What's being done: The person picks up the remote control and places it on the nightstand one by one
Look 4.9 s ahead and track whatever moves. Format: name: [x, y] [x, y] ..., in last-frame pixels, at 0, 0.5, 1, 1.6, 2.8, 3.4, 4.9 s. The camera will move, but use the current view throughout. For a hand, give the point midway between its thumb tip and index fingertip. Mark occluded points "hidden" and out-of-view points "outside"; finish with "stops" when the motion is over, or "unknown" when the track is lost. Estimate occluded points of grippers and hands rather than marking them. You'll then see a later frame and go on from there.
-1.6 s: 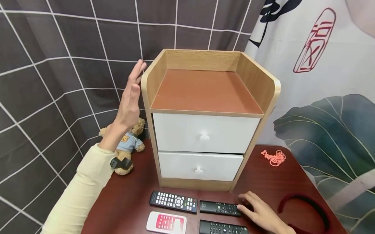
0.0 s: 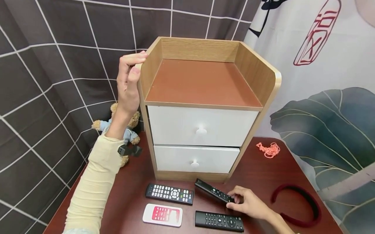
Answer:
slim black remote with green button: [214, 192] [215, 188] [213, 195] [217, 186] [245, 71] [239, 78] [233, 86]
right hand: [230, 204] [230, 203] [228, 209] [235, 202] [256, 95] [248, 97] [244, 108]

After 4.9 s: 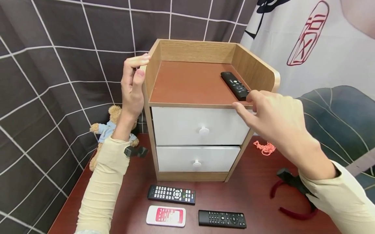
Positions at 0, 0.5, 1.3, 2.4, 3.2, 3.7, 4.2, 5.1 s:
long black remote with dark buttons: [222, 219] [222, 219] [222, 219] [224, 219] [222, 212] [221, 208] [226, 180] [219, 82]
right hand: [247, 106] [230, 157] [236, 195] [235, 228] [239, 224] [238, 218] [244, 191] [236, 99]

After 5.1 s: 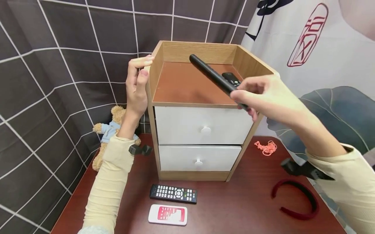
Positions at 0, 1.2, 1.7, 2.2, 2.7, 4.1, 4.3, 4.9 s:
black remote with white buttons: [173, 194] [173, 194] [173, 194] [173, 194] [173, 194] [175, 194] [173, 193] [184, 188]
right hand: [237, 98] [222, 92] [226, 81] [205, 133] [193, 185] [190, 203] [191, 202] [204, 196]

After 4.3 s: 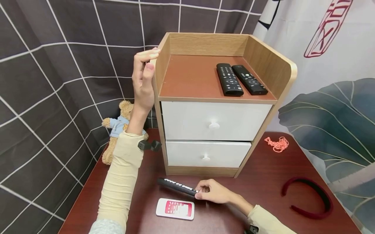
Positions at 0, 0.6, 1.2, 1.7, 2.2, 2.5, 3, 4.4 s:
black remote with white buttons: [180, 188] [191, 185] [210, 141] [212, 52] [205, 51] [197, 71] stops
right hand: [199, 197] [211, 193] [239, 154] [234, 60] [217, 64] [204, 78] [199, 76] [181, 202]

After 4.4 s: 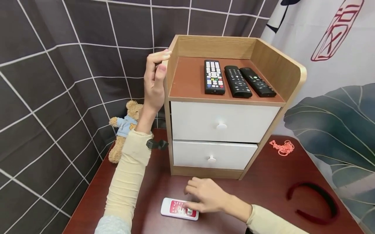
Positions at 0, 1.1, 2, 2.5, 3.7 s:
white and red remote: [179, 209] [179, 207] [193, 179] [205, 137] hidden
right hand: [187, 202] [188, 215] [200, 182] [215, 132] unknown

